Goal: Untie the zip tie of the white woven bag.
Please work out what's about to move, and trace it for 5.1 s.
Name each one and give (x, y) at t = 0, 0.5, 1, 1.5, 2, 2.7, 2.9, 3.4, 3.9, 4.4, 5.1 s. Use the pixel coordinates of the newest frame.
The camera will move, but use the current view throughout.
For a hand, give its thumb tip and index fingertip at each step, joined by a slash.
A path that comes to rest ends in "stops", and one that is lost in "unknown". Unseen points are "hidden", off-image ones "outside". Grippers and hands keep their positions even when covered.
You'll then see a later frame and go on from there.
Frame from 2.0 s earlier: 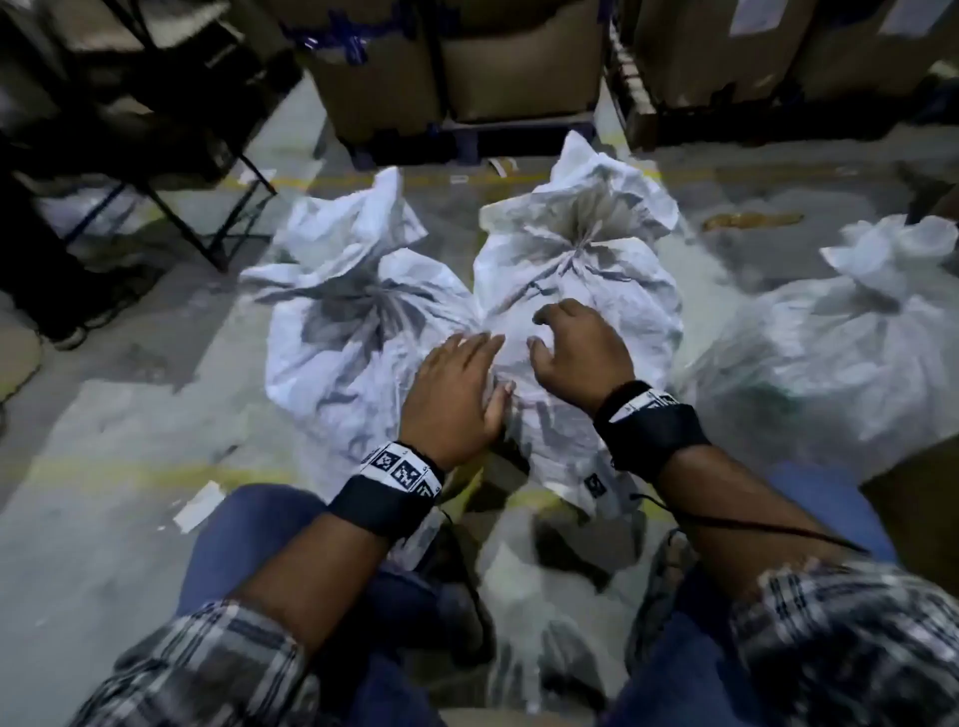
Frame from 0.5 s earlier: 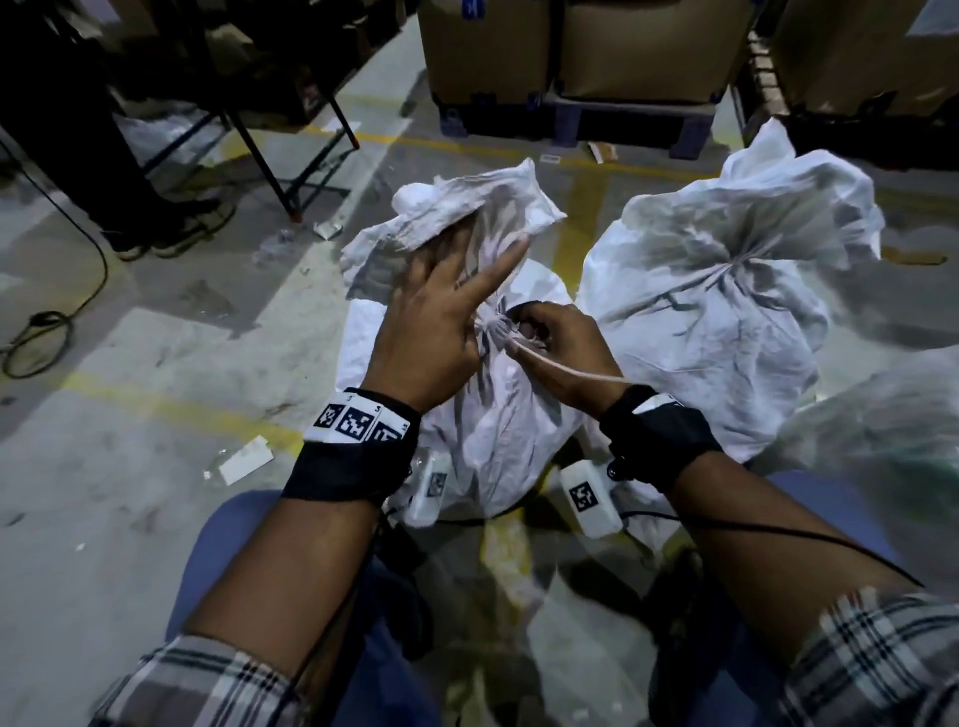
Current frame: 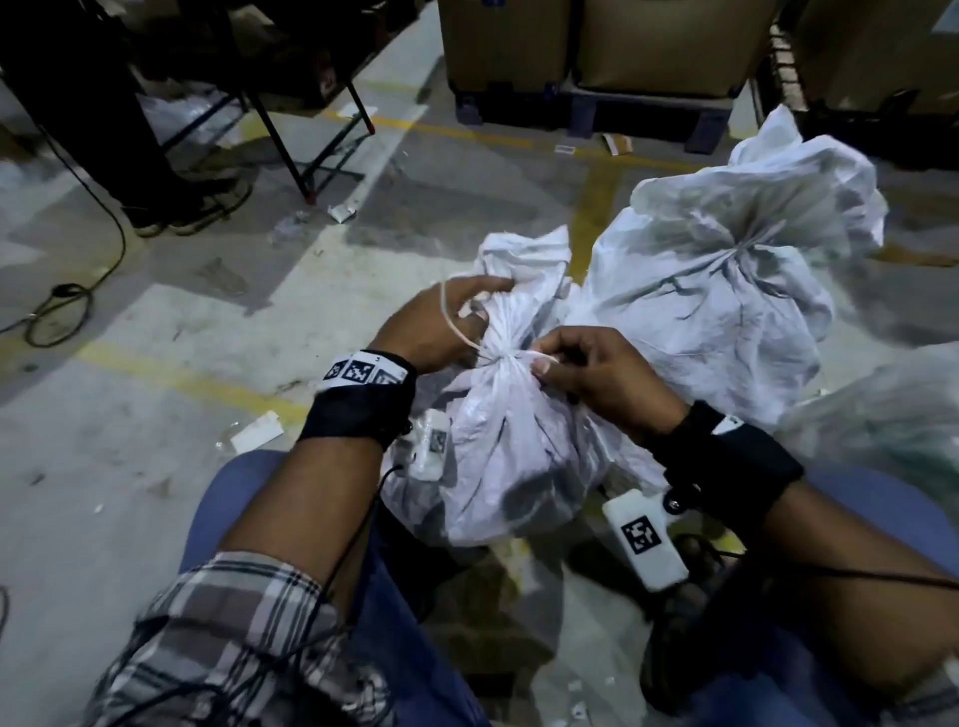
white woven bag: (498, 405) (504, 415) (512, 398) (505, 399) (515, 404) (529, 413) (528, 408) (535, 409) (532, 408) (529, 412) (532, 400)
white zip tie: (487, 351) (549, 343) (575, 348) (576, 337) (574, 338) (591, 333) (597, 333) (596, 341) (573, 345) (580, 354) (531, 357)
left hand: (485, 323)/(512, 286) (506, 326)/(535, 292) (500, 299)/(511, 287) (514, 377)/(523, 354) (535, 382)/(531, 354) (545, 394)/(546, 378) (537, 368)/(544, 368) (546, 371)/(544, 371) (544, 365)/(538, 373) (542, 370)/(541, 375) (532, 363)/(536, 365)
right hand: (534, 362)/(532, 366) (527, 357)/(545, 369) (562, 344)/(565, 361) (553, 334)/(559, 352) (545, 338)/(558, 360) (553, 339)/(564, 357) (569, 334)/(582, 354) (576, 339)/(587, 357) (551, 376)/(554, 364) (547, 376)/(549, 371) (561, 367)/(559, 358)

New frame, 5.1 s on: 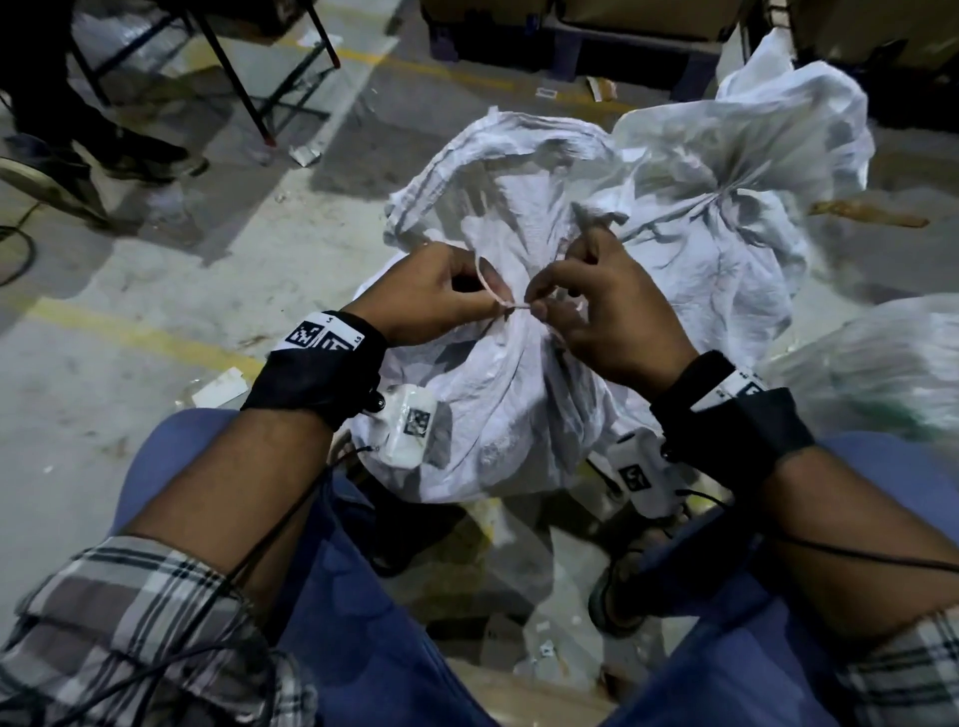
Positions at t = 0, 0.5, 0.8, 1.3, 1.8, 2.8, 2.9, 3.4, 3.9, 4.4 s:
white woven bag: (502, 345) (510, 342) (497, 348) (510, 337) (500, 345) (499, 330) (490, 326) (474, 341) (457, 246) (457, 246)
white zip tie: (502, 300) (524, 299) (508, 289) (531, 296) (511, 291) (577, 286) (649, 260) (595, 251) (539, 242) (751, 253)
left hand: (503, 305)/(507, 309) (511, 299)/(506, 308) (519, 298)/(522, 302) (510, 293)/(502, 303) (521, 297)/(508, 304) (490, 281)/(497, 292) (489, 269)/(491, 285) (522, 235)/(532, 251) (516, 208)/(525, 211) (688, 167)/(692, 169)
right hand: (534, 311)/(532, 301) (558, 297)/(566, 284) (525, 310)/(526, 292) (566, 293)/(572, 279) (524, 298)/(530, 294) (610, 283)/(609, 286) (630, 274)/(638, 281) (496, 319)/(514, 301) (503, 297)/(485, 270) (739, 262)/(719, 267)

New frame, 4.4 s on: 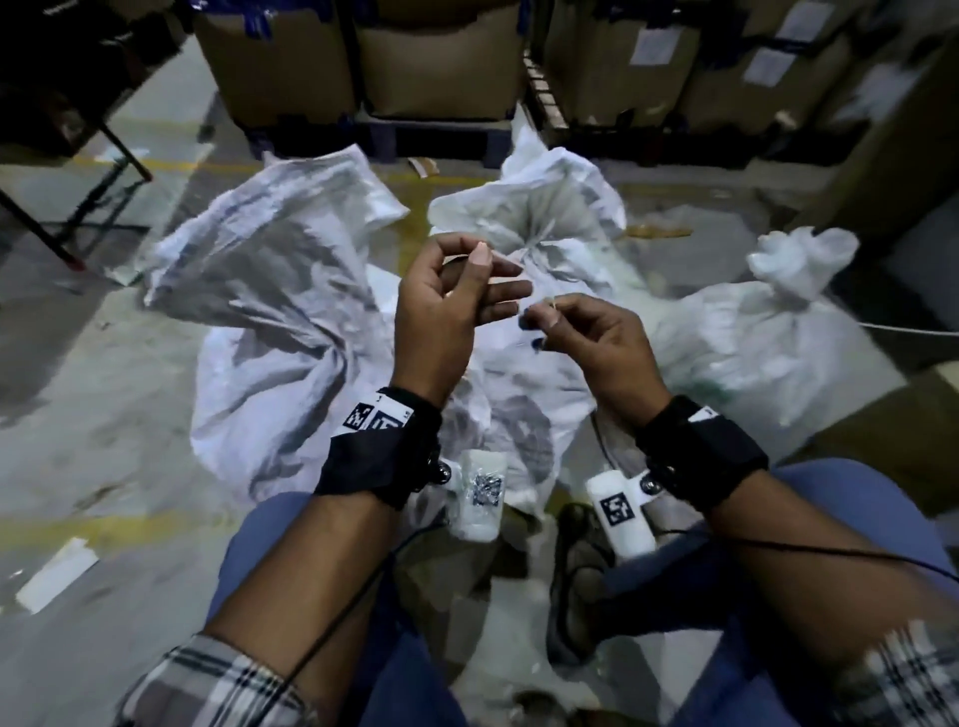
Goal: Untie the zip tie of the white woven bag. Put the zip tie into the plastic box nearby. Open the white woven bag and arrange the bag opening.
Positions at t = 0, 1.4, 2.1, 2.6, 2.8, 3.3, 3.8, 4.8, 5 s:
white woven bag: (300, 345) (300, 345) (300, 345) (919, 446) (937, 453) hidden hidden hidden hidden
left hand: (478, 253)/(483, 252) outside outside outside outside outside outside (409, 297)/(437, 290) (405, 301)/(425, 292)
right hand: (543, 314)/(532, 320) outside outside outside outside outside outside (479, 327)/(488, 343) (412, 328)/(413, 328)

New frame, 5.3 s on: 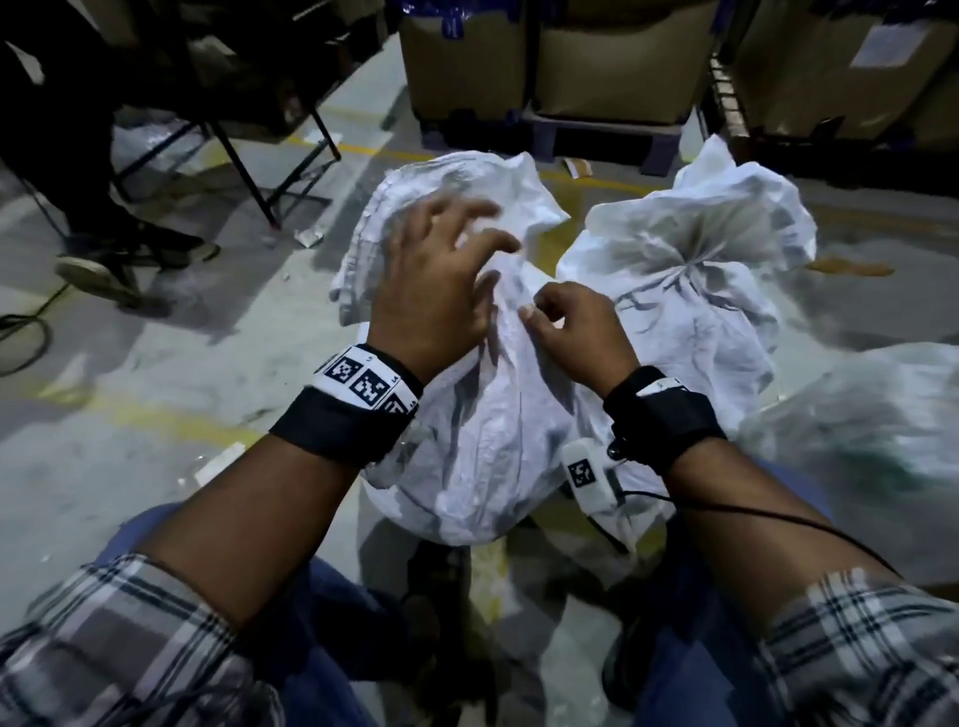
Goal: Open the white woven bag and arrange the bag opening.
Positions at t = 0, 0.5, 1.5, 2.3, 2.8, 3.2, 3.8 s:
left hand: (489, 276)/(507, 244) (502, 199)/(484, 173) (550, 328)/(541, 270) (532, 312)/(526, 261) (499, 263)/(503, 288) (435, 256)/(442, 258) (471, 315)/(485, 303)
right hand: (523, 312)/(537, 326) (607, 310)/(626, 338) (597, 287)/(609, 266) (589, 319)/(567, 303) (586, 294)/(588, 308) (569, 341)/(572, 270) (629, 310)/(595, 254)

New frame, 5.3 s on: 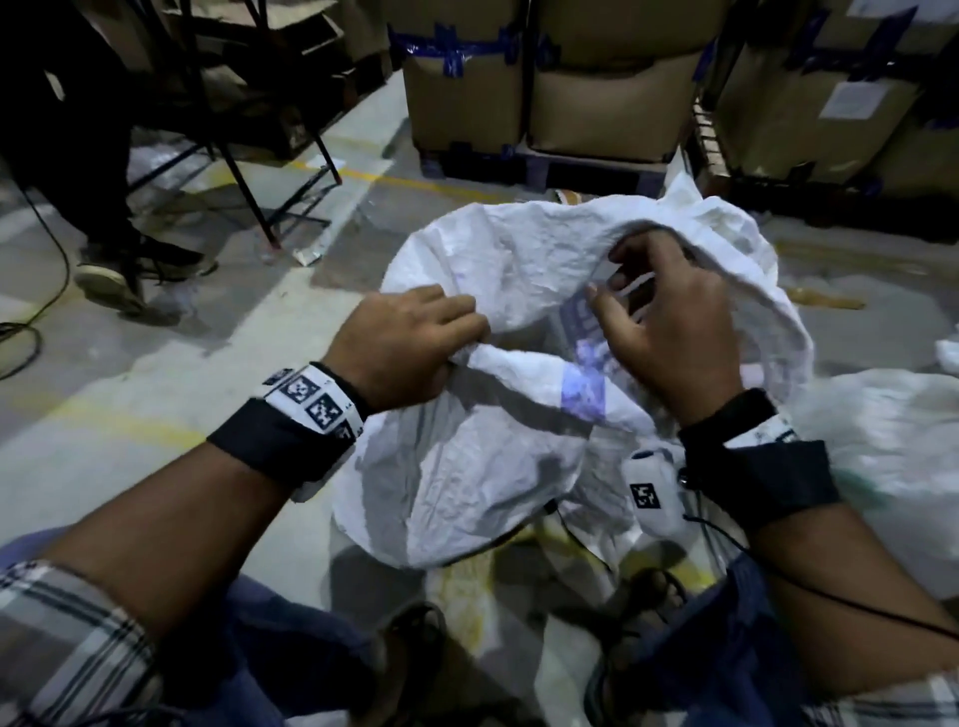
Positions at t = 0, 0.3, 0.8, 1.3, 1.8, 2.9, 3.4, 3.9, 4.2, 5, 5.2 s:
left hand: (445, 349)/(471, 337) (488, 422)/(522, 401) (490, 353)/(513, 250) (488, 298)/(501, 293) (531, 277)/(500, 250) (587, 346)/(584, 312) (503, 325)/(493, 309) (528, 329)/(524, 314) (529, 344)/(508, 336) (545, 381)/(540, 355) (529, 388)/(533, 360)
right hand: (596, 285)/(617, 257) (609, 325)/(625, 256) (617, 313)/(606, 318) (639, 326)/(596, 326) (619, 313)/(649, 360) (624, 372)/(605, 359) (555, 347)/(565, 368) (568, 366)/(561, 389) (564, 379)/(529, 382) (553, 397)/(541, 402) (550, 394)/(519, 397)

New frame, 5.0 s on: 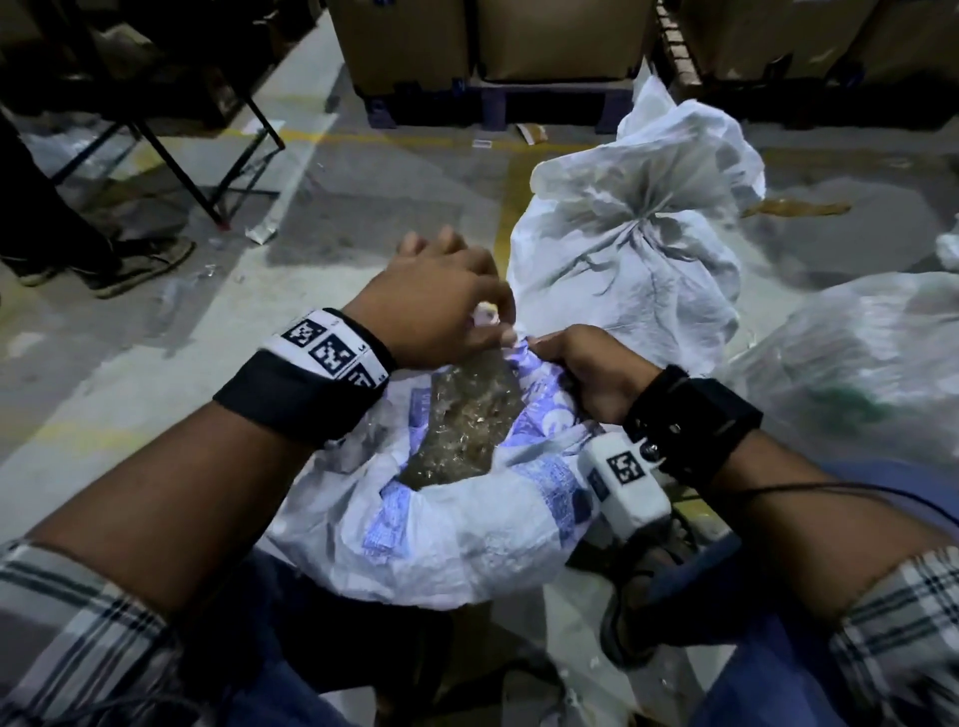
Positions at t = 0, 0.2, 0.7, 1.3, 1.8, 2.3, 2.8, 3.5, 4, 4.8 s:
left hand: (515, 340)/(508, 312) (500, 350)/(502, 318) (455, 306)/(438, 319) (407, 270)/(398, 265) (434, 275)/(425, 233) (461, 334)/(468, 296) (480, 274)/(491, 259) (467, 325)/(467, 302) (494, 350)/(474, 321) (480, 354)/(450, 306)
right hand: (529, 355)/(515, 363) (524, 353)/(489, 362) (497, 368)/(541, 394) (507, 323)/(526, 356) (531, 362)/(499, 337) (549, 304)/(520, 277) (505, 344)/(504, 270) (502, 377)/(485, 299) (533, 346)/(508, 305) (524, 359)/(518, 323)

